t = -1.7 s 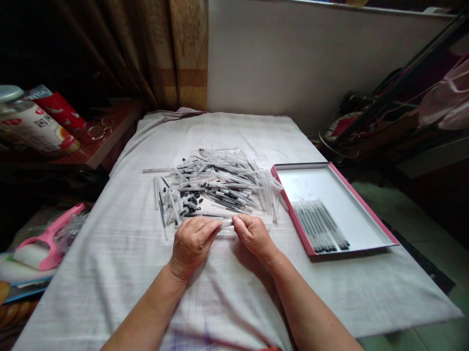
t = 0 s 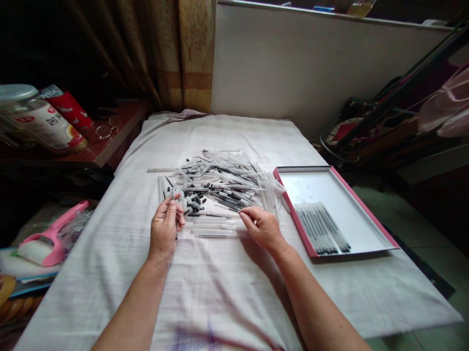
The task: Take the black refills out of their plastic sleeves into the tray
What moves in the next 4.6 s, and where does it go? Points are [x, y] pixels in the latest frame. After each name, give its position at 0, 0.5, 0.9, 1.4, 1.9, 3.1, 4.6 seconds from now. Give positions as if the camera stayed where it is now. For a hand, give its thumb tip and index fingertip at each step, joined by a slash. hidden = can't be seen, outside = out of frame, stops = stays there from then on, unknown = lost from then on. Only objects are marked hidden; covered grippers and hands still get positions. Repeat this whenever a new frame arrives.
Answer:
translucent pen with black refill: [174, 213] [189, 217] [200, 215] [222, 223] [222, 225] [236, 221] [339, 227]
clear pen cap: hidden hidden [232, 190] [240, 213] [235, 219] [244, 216] hidden
left hand: [178, 201]/[182, 196] [201, 210]/[199, 205] [209, 218]/[209, 206] [221, 229]/[226, 219] [221, 233]/[227, 225] [231, 230]/[237, 221] [211, 221]/[213, 216]
right hand: [241, 214]/[237, 217] [224, 197]/[223, 196] [231, 196]/[228, 189] [238, 210]/[238, 212] [233, 222]/[230, 220] [237, 221]/[236, 220] [329, 208]/[328, 205]

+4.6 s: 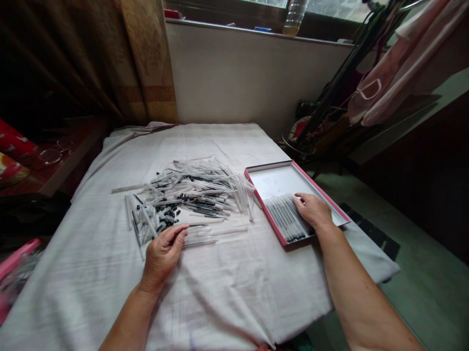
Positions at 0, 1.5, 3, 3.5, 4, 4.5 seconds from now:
translucent pen barrel: hidden [196, 220] [171, 226] [166, 225] [160, 223] [199, 221]
black ink refill: hidden hidden [216, 221] [208, 223] [195, 217] hidden
left hand: [185, 233]/[188, 228] [179, 229]/[181, 222] [162, 221]/[160, 224] [158, 222]/[157, 224] [156, 221]/[155, 222] [187, 233]/[186, 230]
right hand: [294, 198]/[294, 196] [210, 212]/[208, 213] [239, 205]/[238, 206] [232, 211]/[231, 212] [225, 208]/[221, 206] [217, 206]/[214, 207]

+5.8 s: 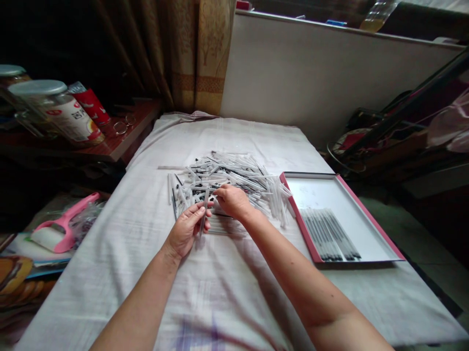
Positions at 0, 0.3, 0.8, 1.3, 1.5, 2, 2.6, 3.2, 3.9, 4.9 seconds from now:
translucent pen barrel: [204, 214] [199, 219] [226, 218] [229, 221] stops
black pen end plug: hidden hidden [240, 210] [240, 214] [239, 215] [242, 220] stops
left hand: [208, 209]/[212, 205] [206, 207]/[209, 202] [228, 225]/[231, 219] [229, 227]/[233, 223] [228, 229]/[233, 223] [227, 231]/[235, 225] stops
right hand: [218, 196]/[212, 195] [213, 200]/[212, 200] [244, 210]/[240, 208] [242, 213]/[239, 210] [242, 215]/[236, 213] [242, 217]/[243, 228] [243, 219]/[243, 226] stops

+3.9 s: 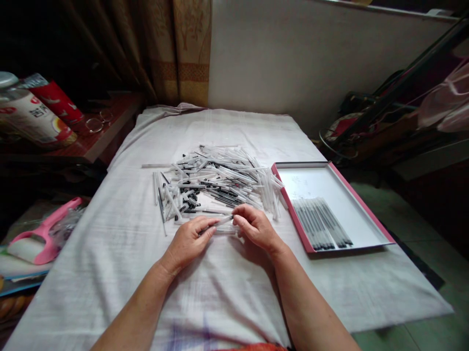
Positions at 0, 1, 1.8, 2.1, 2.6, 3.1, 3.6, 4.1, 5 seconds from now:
translucent pen barrel: [219, 222] [220, 222] [216, 220] [211, 210] [200, 216] [208, 221] [216, 225] [220, 227] [222, 231]
clear pen cap: hidden hidden hidden hidden hidden [242, 194] [240, 212] [235, 220] [232, 228]
left hand: [214, 229]/[223, 222] [214, 229]/[223, 223] [212, 225]/[215, 213] [202, 213]/[203, 209] [205, 212]/[210, 219] [217, 222]/[220, 216] [219, 229]/[224, 220] [220, 233]/[228, 224] [222, 235]/[228, 232]
right hand: [234, 218]/[232, 220] [234, 218]/[233, 223] [236, 214]/[236, 219] [239, 209]/[239, 215] [241, 202]/[238, 202] [246, 200]/[239, 192] [240, 212]/[238, 208] [233, 222]/[231, 219] [232, 226]/[230, 227]

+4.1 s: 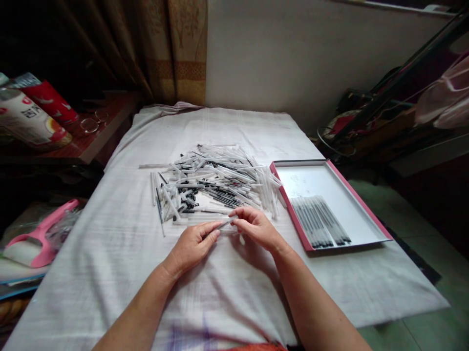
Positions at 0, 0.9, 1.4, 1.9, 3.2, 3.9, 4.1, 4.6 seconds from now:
translucent pen barrel: [218, 226] [221, 231] [222, 227] [254, 205] [330, 218] [339, 221] stops
clear pen cap: [233, 219] [230, 228] [229, 225] [273, 196] hidden hidden hidden hidden
left hand: [219, 233]/[226, 223] [220, 235]/[227, 231] [222, 231]/[230, 229] [224, 230]/[224, 221] [222, 230]/[220, 223] [214, 233]/[214, 237] [215, 233]/[215, 236] [220, 225]/[217, 215]
right hand: [231, 222]/[229, 218] [230, 225]/[228, 226] [231, 223]/[230, 221] [278, 191]/[272, 194] [327, 200]/[322, 194] [258, 208]/[256, 209] [256, 209]/[258, 207] [248, 212]/[248, 212]

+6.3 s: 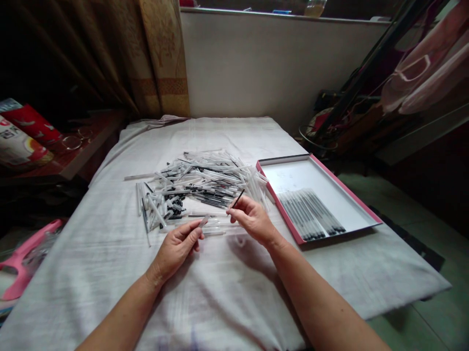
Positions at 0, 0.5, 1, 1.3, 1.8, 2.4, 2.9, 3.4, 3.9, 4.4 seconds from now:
translucent pen barrel: [196, 229] [201, 233] [184, 229] [170, 221] [174, 224] [171, 221] [182, 221] [195, 225] [198, 227] [199, 228]
black ink refill: [236, 201] [221, 211] [197, 210] hidden hidden hidden hidden hidden hidden hidden
black pen end plug: hidden hidden hidden hidden hidden hidden [226, 194] [213, 224] stops
left hand: [204, 231]/[207, 222] [206, 234]/[211, 227] [188, 231]/[197, 225] [171, 225]/[177, 215] [180, 225]/[184, 217] [175, 223]/[179, 216] [184, 228]/[189, 221] [190, 233]/[198, 224] [194, 234]/[200, 225] [194, 235]/[200, 226]
right hand: [229, 210]/[231, 211] [211, 219]/[214, 219] [193, 222]/[186, 211] [210, 202]/[206, 199] [235, 207]/[232, 207] [223, 195]/[221, 197] [225, 198]/[221, 194] [214, 226]/[210, 225] [212, 229]/[207, 227] [212, 230]/[206, 227]

